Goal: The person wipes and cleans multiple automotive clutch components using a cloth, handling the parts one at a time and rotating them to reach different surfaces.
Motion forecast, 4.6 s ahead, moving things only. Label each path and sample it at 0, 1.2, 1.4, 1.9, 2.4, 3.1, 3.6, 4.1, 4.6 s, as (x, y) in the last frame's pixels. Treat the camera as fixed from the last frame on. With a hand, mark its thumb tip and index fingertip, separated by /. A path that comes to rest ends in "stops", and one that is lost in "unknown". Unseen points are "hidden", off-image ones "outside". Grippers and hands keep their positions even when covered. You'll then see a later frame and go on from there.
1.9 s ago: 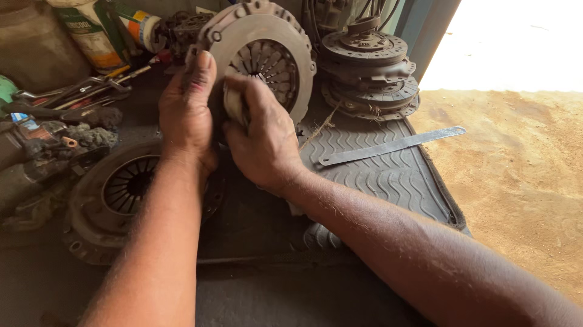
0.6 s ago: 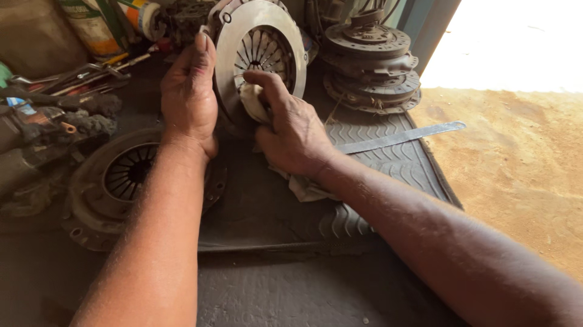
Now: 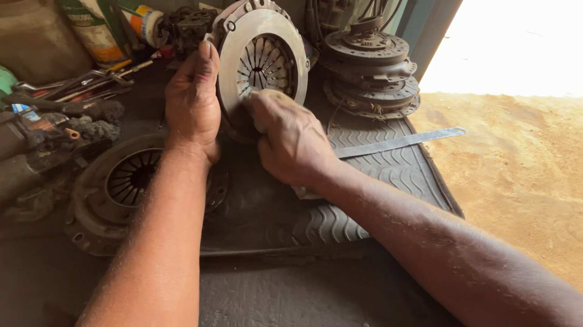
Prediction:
clutch pressure plate with toothed inner rim: (261, 69) (263, 79) (267, 71) (261, 73) (279, 70) (273, 68) (264, 79) (265, 78) (271, 71)
dirty beige cloth: (273, 100) (310, 185) (261, 109) (296, 183) (262, 124) (264, 112) (310, 167) (312, 169) (279, 111)
left hand: (203, 45)/(223, 43) (209, 55)/(230, 51) (214, 57)/(234, 44) (219, 59)/(248, 42) (220, 57)/(227, 47) (212, 56)/(219, 43) (208, 56)/(212, 36) (208, 52)/(220, 34) (212, 54)/(222, 39)
right hand: (268, 133)/(244, 95) (279, 128)/(254, 97) (247, 127)/(250, 75) (241, 109)/(272, 64) (267, 144)/(251, 84) (263, 127)/(260, 75) (308, 98)/(291, 64) (299, 125)/(283, 85) (282, 139)/(267, 106)

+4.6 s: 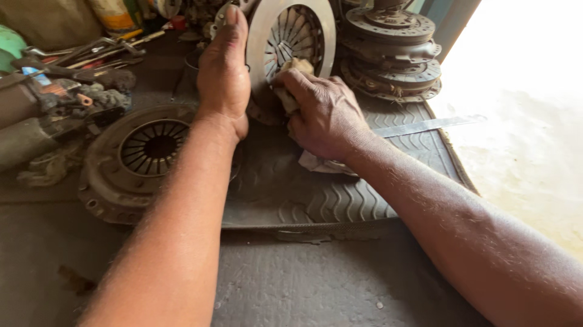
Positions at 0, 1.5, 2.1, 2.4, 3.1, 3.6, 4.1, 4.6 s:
clutch pressure plate with toothed inner rim: (289, 45) (284, 51) (279, 50) (272, 43) (287, 43) (276, 39) (259, 31) (280, 52)
dirty beige cloth: (295, 86) (321, 149) (311, 163) (309, 150) (278, 103) (332, 109) (289, 68) (450, 27)
left hand: (232, 22)/(239, 9) (230, 22)/(236, 6) (224, 19)/(243, 7) (215, 8)/outside (238, 22)/(249, 8) (225, 14)/(229, 10) (212, 17)/(228, 16) (258, 27)/(274, 28)
right hand: (296, 116)/(284, 81) (307, 101)/(290, 68) (259, 122)/(265, 69) (260, 62)/(286, 30) (284, 120)/(262, 69) (369, 27)/outside (275, 122)/(268, 89) outside

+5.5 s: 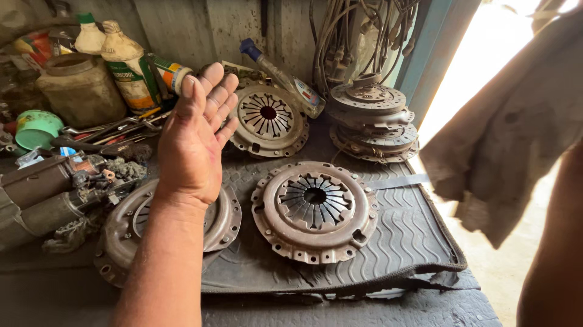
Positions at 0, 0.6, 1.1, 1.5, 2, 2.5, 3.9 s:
clutch pressure plate with riveted cover: (150, 227) (150, 227) (150, 227) (150, 227) (150, 227) (150, 227) (169, 224)
dirty beige cloth: (501, 145) (336, 213) (271, 196) (321, 166) (317, 179) (248, 207) (352, 214)
left hand: (188, 84)/(220, 68) (252, 112)/(253, 102) (271, 138)/(272, 151) (276, 155)/(270, 153) (234, 121)/(245, 125) (229, 117)/(240, 127) (172, 190)/(142, 162)
right hand: (421, 10)/(422, 12) (322, 181)/(311, 164) (271, 216)/(259, 189) (332, 167)/(335, 172) (325, 177)/(323, 167) (276, 245)/(274, 239) (369, 223)/(379, 198)

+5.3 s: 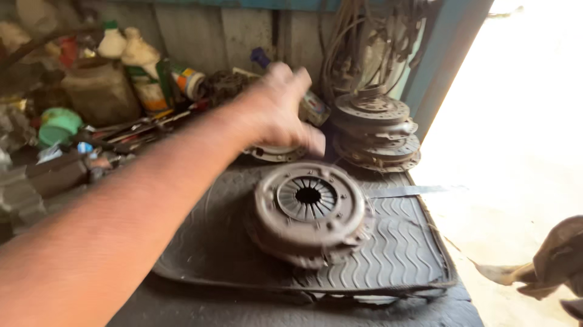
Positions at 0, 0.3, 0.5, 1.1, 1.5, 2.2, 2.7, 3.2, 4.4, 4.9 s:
clutch pressure plate with riveted cover: (308, 209) (308, 209) (308, 209) (302, 200) (300, 204) (308, 198) (308, 202) (308, 200) (308, 200) (302, 199)
dirty beige cloth: hidden (563, 226) (487, 154) (318, 201) (314, 211) (340, 171) (370, 169) (300, 157) (371, 203) (299, 157)
left hand: (312, 164)/(300, 84) (257, 131)/(239, 111) (260, 150)/(257, 148) (268, 156)/(273, 143) (251, 147)/(274, 146) (277, 172)/(280, 153) (275, 173)/(278, 151) (272, 174)/(273, 146) (269, 170)/(274, 155) (258, 153)/(264, 148)

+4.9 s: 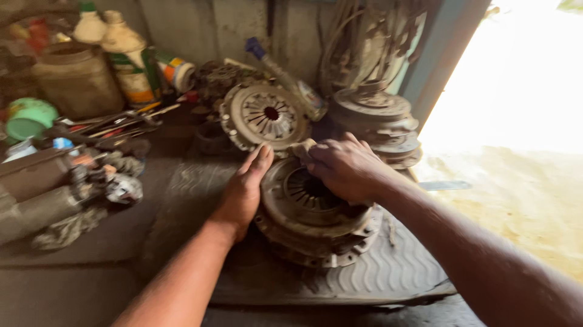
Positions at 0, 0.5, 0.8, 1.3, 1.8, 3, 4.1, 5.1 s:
clutch pressure plate with riveted cover: (315, 198) (319, 190) (320, 190) (317, 192) (321, 192) (312, 184) stops
dirty beige cloth: (306, 153) (267, 189) (317, 222) (337, 152) (390, 202) (318, 205) (302, 227) (305, 209)
left hand: (262, 147)/(266, 142) (225, 136)/(260, 136) (285, 170)/(263, 140) (290, 170)/(267, 144) (281, 170)/(266, 143) (280, 168)/(275, 153) (278, 171)/(277, 153) (283, 170)/(280, 154)
right hand: (303, 164)/(297, 147) (270, 244)/(266, 222) (346, 281)/(317, 246) (354, 193)/(340, 190) (383, 210)/(393, 210) (353, 247)/(328, 227) (346, 257)/(304, 243) (320, 241)/(308, 224)

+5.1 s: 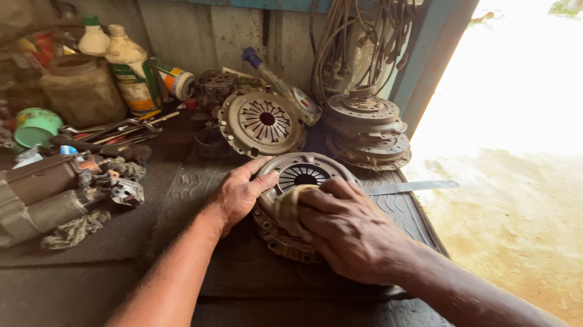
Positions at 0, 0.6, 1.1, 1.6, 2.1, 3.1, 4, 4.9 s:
clutch pressure plate with riveted cover: (303, 187) (311, 195) (316, 196) (312, 195) (308, 194) (308, 191) (311, 192) (308, 196)
dirty beige cloth: (295, 207) (401, 216) (354, 184) (355, 192) (373, 215) (350, 180) (343, 226) (363, 235)
left hand: (276, 172)/(274, 158) (279, 175)/(281, 160) (312, 197)/(307, 170) (298, 186)/(303, 172) (293, 185)/(294, 159) (289, 185)/(273, 136) (244, 146)/(260, 146) (285, 180)/(266, 157)
right hand: (309, 237)/(298, 221) (415, 187)/(400, 174) (354, 191)/(353, 189) (357, 205)/(345, 196) (325, 171)/(322, 164) (339, 208)/(338, 191) (268, 254)/(258, 231) (354, 193)/(367, 174)

